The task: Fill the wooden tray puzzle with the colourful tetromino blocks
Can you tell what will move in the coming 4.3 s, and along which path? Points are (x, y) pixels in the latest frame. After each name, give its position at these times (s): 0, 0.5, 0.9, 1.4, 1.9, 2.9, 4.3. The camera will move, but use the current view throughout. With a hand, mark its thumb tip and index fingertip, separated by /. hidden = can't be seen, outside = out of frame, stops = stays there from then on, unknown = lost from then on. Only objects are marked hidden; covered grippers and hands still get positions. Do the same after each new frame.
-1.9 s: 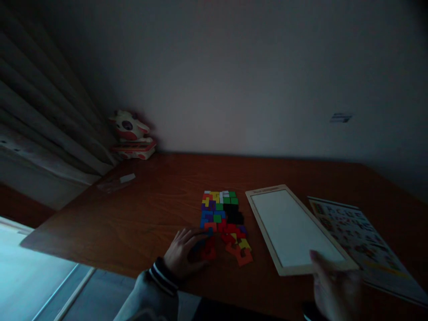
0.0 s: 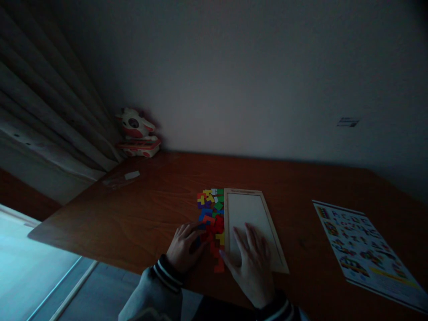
wooden puzzle tray: (251, 227) (263, 231) (283, 236) (279, 232) (256, 224) (249, 226) (249, 226)
pile of colourful blocks: (211, 216) (211, 216) (218, 214) (214, 207) (202, 202) (198, 201) (197, 204)
left hand: (204, 241)/(206, 232) (205, 242)/(207, 233) (234, 243)/(235, 225) (240, 220)/(240, 207) (221, 213)/(227, 202) (224, 207)/(228, 198) (198, 241)/(198, 229)
right hand: (225, 253)/(234, 230) (243, 250)/(255, 230) (264, 250)/(272, 235) (254, 251)/(257, 232) (235, 244)/(240, 225) (234, 244)/(240, 226) (239, 261)/(242, 242)

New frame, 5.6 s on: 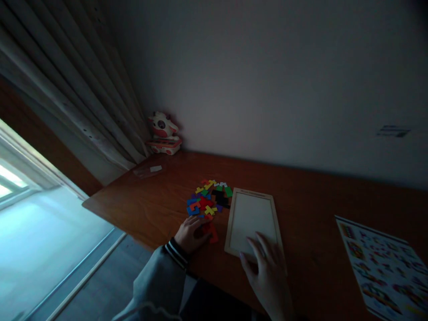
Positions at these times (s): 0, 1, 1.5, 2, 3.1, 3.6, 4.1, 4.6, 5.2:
orange U-shaped block: (213, 235) (212, 235) (211, 228) (212, 230) (233, 238) (257, 240) (246, 245) (237, 246) (237, 250)
left hand: (210, 233)/(210, 221) (212, 238)/(213, 229) (211, 234)/(210, 222) (209, 233)/(211, 223) (230, 253)/(233, 248) (229, 252)/(230, 236) (227, 247)/(231, 242) (227, 246)/(231, 242) (234, 257)/(237, 241)
right hand: (243, 254)/(248, 240) (243, 253)/(247, 240) (244, 252)/(252, 239) (248, 252)/(254, 241) (235, 242)/(232, 233) (261, 245)/(261, 235) (254, 254)/(246, 237) (243, 255)/(238, 245) (242, 261)/(234, 247)

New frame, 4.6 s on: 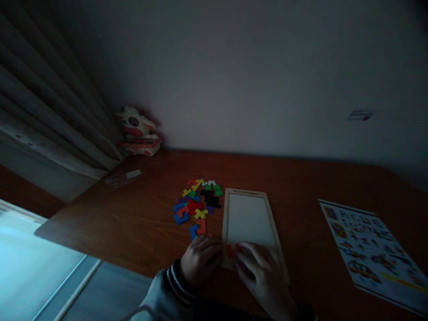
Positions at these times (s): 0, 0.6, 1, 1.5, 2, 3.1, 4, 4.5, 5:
red zigzag block: hidden hidden (248, 258) (256, 250) (253, 250) (253, 249) (257, 246) (253, 246) (254, 247)
red zigzag block: hidden hidden hidden hidden (199, 208) (200, 207) (242, 235) (248, 238) (247, 239)
left hand: (222, 254)/(226, 249) (232, 267)/(233, 250) (217, 247)/(220, 235) (192, 213)/(196, 204) (194, 214)/(198, 210) (204, 208)/(201, 208) (245, 250)/(248, 248) (243, 249)/(250, 240) (199, 215)/(205, 208)
right hand: (240, 260)/(233, 250) (240, 269)/(230, 255) (250, 264)/(246, 256) (265, 263)/(260, 254) (262, 263)/(258, 254) (262, 262)/(256, 251) (263, 256)/(261, 246) (256, 260)/(251, 244) (255, 259)/(253, 243)

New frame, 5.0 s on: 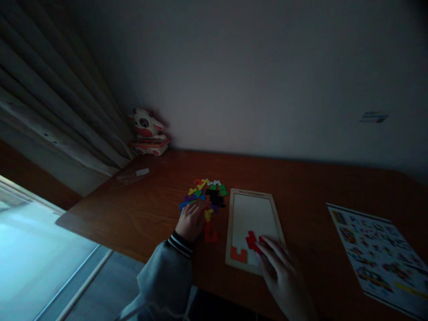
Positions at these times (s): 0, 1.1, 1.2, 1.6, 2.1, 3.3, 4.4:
red zigzag block: (257, 247) (257, 246) (256, 246) (257, 246) (257, 246) (257, 246) (266, 249)
red zigzag block: (251, 239) (251, 239) (251, 239) (251, 239) (251, 239) (251, 239) (264, 245)
red T-shaped block: (204, 206) (204, 206) (204, 206) (204, 206) (205, 205) (208, 207) (258, 247)
left hand: (204, 213)/(210, 206) (208, 215)/(207, 203) (206, 212)/(208, 204) (202, 208)/(206, 204) (204, 210)/(206, 205) (208, 214)/(210, 209) (260, 256)/(261, 242)
right hand: (259, 259)/(257, 243) (260, 258)/(257, 246) (260, 258)/(257, 245) (259, 258)/(257, 246) (260, 258)/(257, 246) (260, 258)/(257, 246) (275, 261)/(271, 250)

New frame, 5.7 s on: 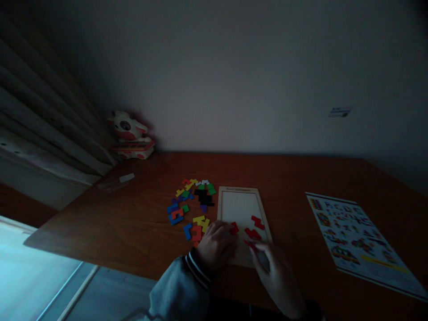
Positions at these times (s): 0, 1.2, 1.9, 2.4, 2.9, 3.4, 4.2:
red T-shaped block: (234, 228) (242, 237) (242, 245) (241, 248) stops
red stepped block: (251, 244) (250, 244) (250, 250) (251, 253) (260, 258) (253, 254) (253, 256)
left hand: (235, 244)/(241, 237) (240, 254)/(247, 245) (241, 267)/(247, 255) (243, 267)/(247, 260) stops
right hand: (254, 252)/(252, 247) (258, 250)/(259, 245) (255, 264)/(252, 257) (266, 267)/(258, 252) (272, 262)/(265, 254) (262, 254)/(259, 245) (253, 234)/(254, 229)

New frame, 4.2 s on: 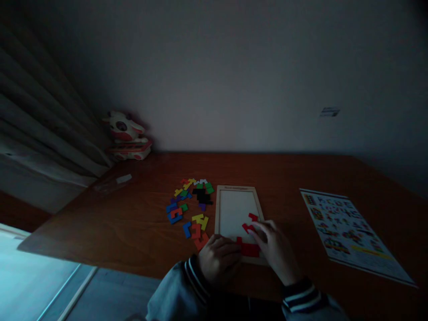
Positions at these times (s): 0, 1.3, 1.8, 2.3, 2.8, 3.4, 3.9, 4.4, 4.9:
red zigzag block: (249, 229) (268, 247) (268, 242) (271, 240) (269, 248) (255, 253) hidden hidden hidden
left hand: (241, 262)/(244, 256) (241, 261)/(243, 258) (241, 261)/(243, 258) (241, 261)/(245, 257) (240, 261)/(245, 251) (238, 260)/(243, 255) (201, 226)/(204, 224) (185, 224)/(186, 219) (187, 227)/(190, 224)
right hand: (251, 230)/(251, 225) (278, 257)/(269, 244) (274, 249)/(269, 239) (273, 245)/(272, 234) (268, 252)/(270, 249) (253, 260)/(252, 253) (255, 247)/(252, 243) (205, 216)/(200, 208) (203, 210)/(206, 208)

